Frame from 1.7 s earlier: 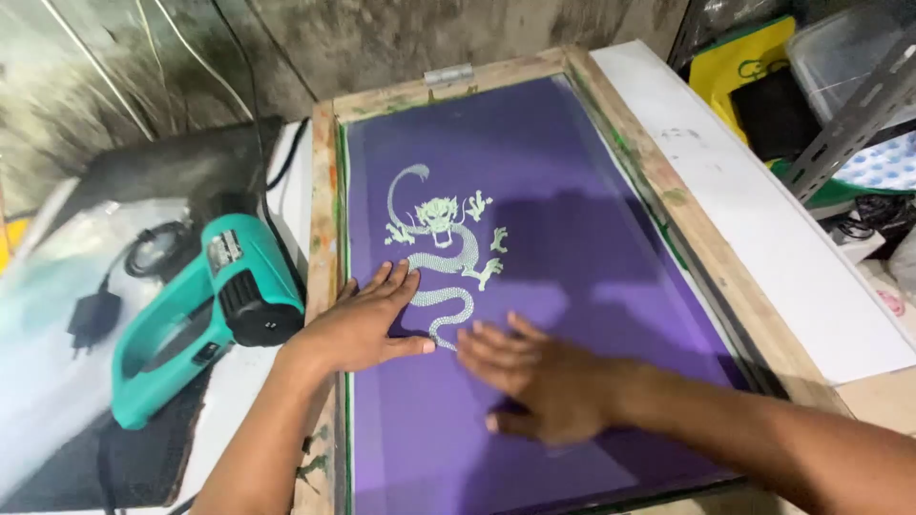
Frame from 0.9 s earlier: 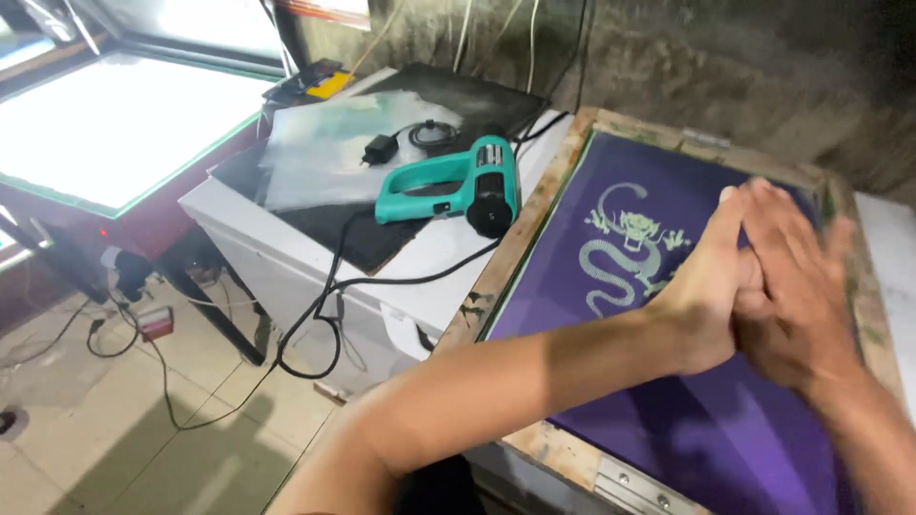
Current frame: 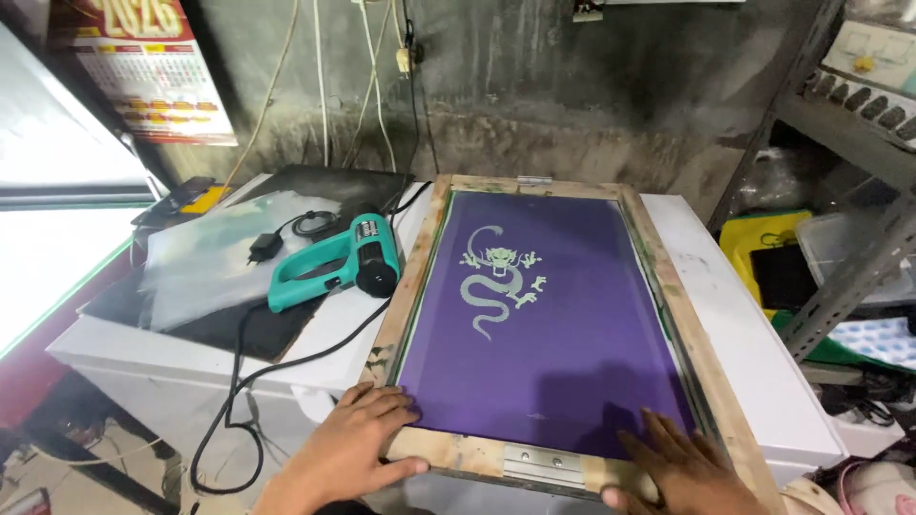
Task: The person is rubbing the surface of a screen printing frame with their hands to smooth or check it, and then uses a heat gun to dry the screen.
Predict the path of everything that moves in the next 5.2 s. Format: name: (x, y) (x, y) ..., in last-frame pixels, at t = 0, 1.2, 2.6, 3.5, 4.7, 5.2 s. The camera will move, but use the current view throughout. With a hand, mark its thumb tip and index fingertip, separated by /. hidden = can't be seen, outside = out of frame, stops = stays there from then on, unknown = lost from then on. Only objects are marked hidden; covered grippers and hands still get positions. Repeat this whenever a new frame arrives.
purple screen printing frame with dragon design: (541, 303) (691, 172) (654, 122) (652, 148) (633, 255) (580, 277)
left hand: (427, 466)/(418, 415) (786, 88)/(747, 16) (683, 293)/(644, 165) (767, 327)/(716, 206) (508, 264)/(485, 248) (469, 265)/(451, 245)
right hand: (603, 491)/(619, 428) (747, 357)/(767, 346) (521, 454)/(546, 425) unknown

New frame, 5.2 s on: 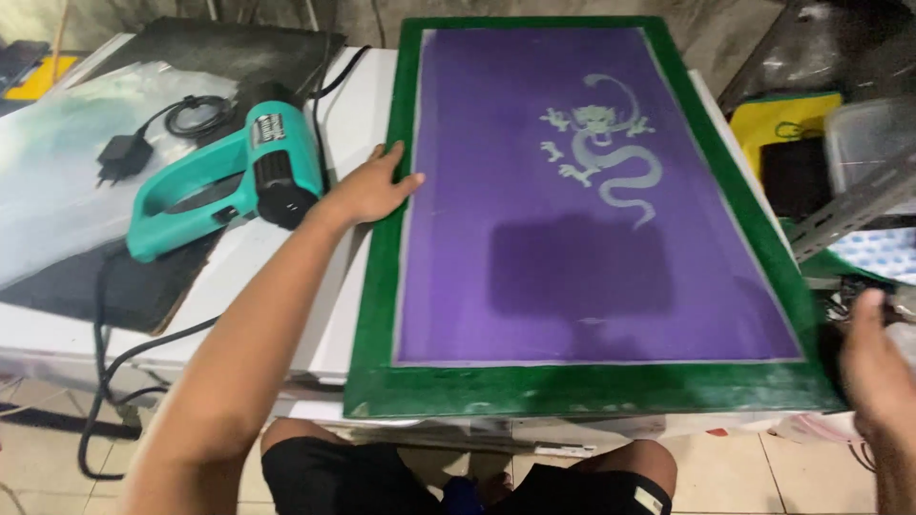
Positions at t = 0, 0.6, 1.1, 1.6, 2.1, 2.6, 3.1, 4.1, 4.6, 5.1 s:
purple screen printing frame with dragon design: (565, 179) (538, 193) stops
left hand: (424, 172)/(399, 141) (403, 170)/(376, 142) (580, 253)/(565, 200) (806, 453)/(808, 457) (553, 248)/(555, 203) (497, 196)/(491, 161) (507, 263)/(519, 216) (495, 277)/(514, 222) (499, 268)/(514, 219) (501, 270)/(520, 219)
right hand: (875, 288)/(839, 321) (800, 310)/(791, 361) (790, 317)/(787, 364) (815, 313)/(799, 380) (669, 323)/(669, 280) (548, 285)/(529, 239) (568, 223)/(559, 190) (644, 82)/(666, 79) (542, 277)/(532, 236) (612, 286)/(609, 236)

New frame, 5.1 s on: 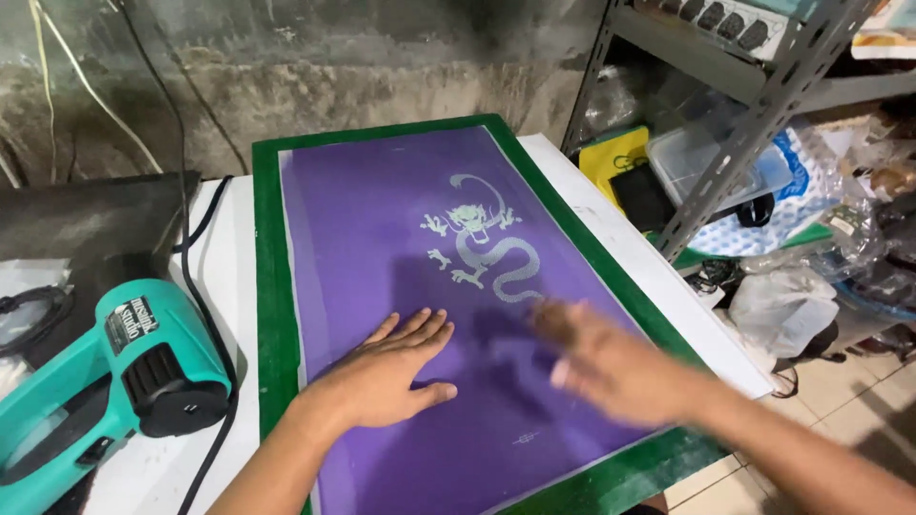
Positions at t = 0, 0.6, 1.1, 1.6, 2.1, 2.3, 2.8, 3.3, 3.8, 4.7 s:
left hand: (453, 386)/(451, 322) (461, 387)/(453, 324) (481, 318)/(461, 281) (403, 239)/(367, 225) (395, 242)/(358, 220) (394, 243)/(362, 224) (395, 245)/(362, 225) (398, 243)/(363, 224) (397, 244)/(363, 224) (503, 313)/(473, 285)
right hand: (562, 366)/(539, 316) (625, 307)/(621, 282) (566, 447)/(511, 404) (586, 307)/(587, 280) (519, 416)/(465, 367) (521, 296)/(510, 261) (490, 392)/(445, 348) (487, 272)/(492, 228) (501, 251)/(493, 223) (516, 195)/(537, 179)

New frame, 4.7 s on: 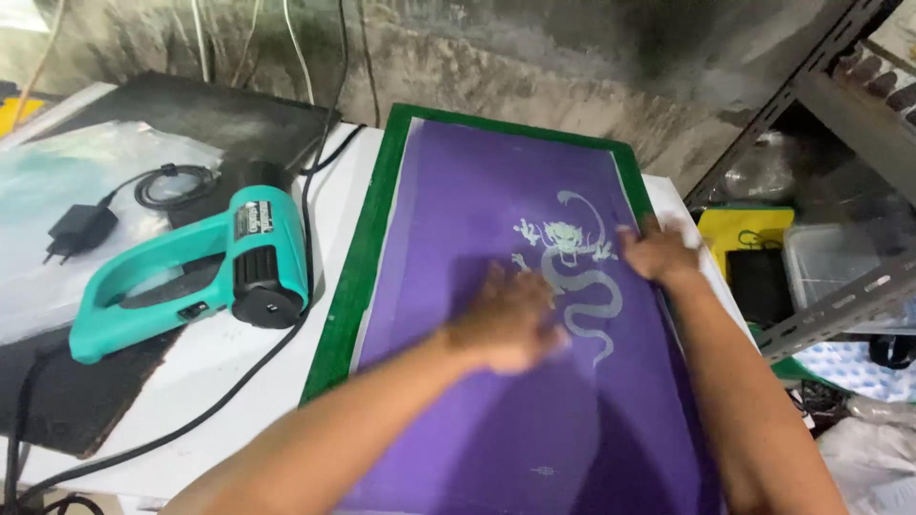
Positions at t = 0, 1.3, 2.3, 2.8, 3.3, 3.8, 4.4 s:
left hand: (565, 337)/(545, 300) (508, 301)/(507, 262) (511, 313)/(509, 259) (510, 317)/(508, 261) stops
right hand: (620, 230)/(648, 222) (559, 294)/(549, 250) (548, 279)/(540, 234) (548, 271)/(540, 236) (540, 270)/(536, 231) (543, 273)/(539, 237) (552, 277)/(540, 243)

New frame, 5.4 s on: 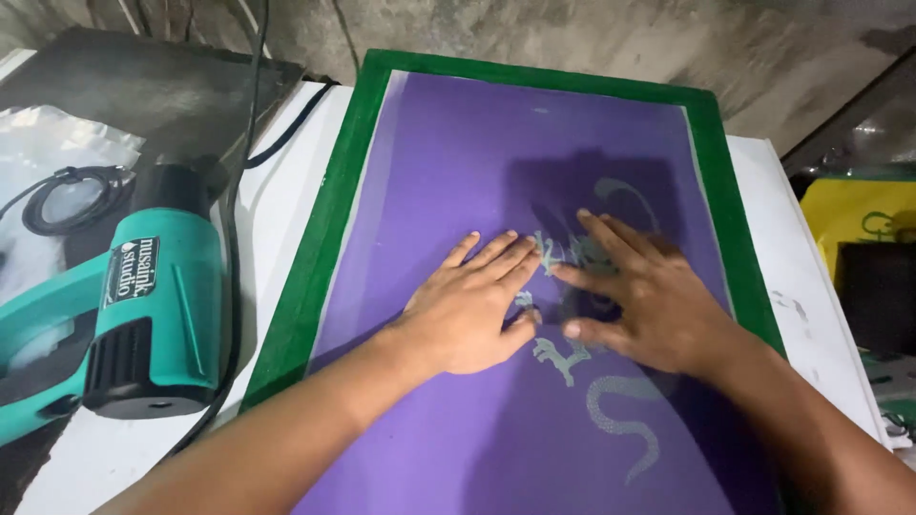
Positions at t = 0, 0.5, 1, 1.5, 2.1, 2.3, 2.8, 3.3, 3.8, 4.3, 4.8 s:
left hand: (535, 312)/(539, 249) (535, 315)/(535, 255) (535, 311)/(536, 252) (527, 297)/(521, 239) (527, 296)/(520, 239) (529, 296)/(519, 241) (522, 298)/(519, 242) (509, 278)/(516, 233) (515, 283)/(517, 237) stops
right hand: (564, 328)/(551, 269) (545, 317)/(549, 261) (545, 335)/(554, 272) (527, 315)/(550, 249) (537, 340)/(555, 278) (532, 300)/(554, 246) (535, 305)/(549, 253) (542, 311)/(532, 257) (582, 318)/(605, 251) (563, 295)/(580, 249) (594, 280)/(601, 259)

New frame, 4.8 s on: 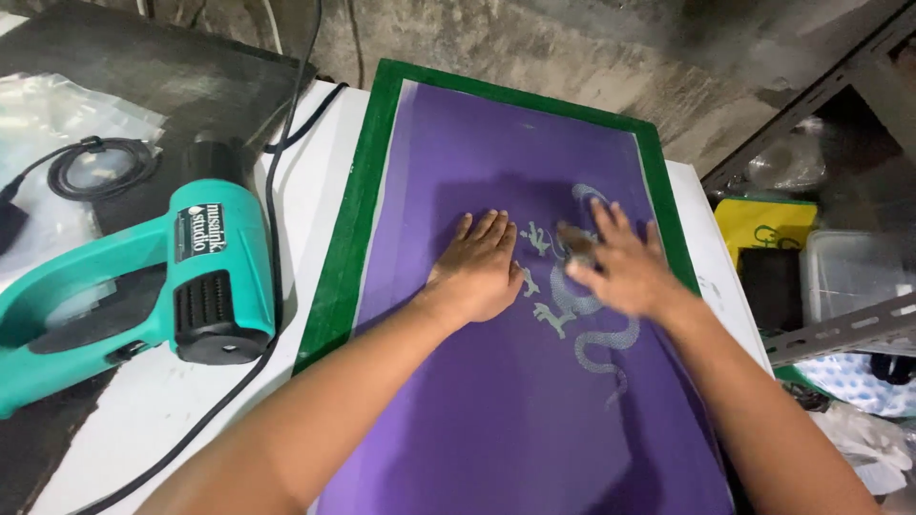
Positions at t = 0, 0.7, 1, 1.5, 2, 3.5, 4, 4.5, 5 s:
left hand: (515, 264)/(511, 229) (520, 262)/(509, 224) (510, 292)/(512, 265) (551, 397)/(557, 384) outside/(735, 456) outside outside outside outside
right hand: (571, 262)/(573, 249) (580, 291)/(582, 258) (656, 419)/(536, 381) (857, 431)/(618, 399) outside/(679, 492) outside outside outside outside/(771, 445)

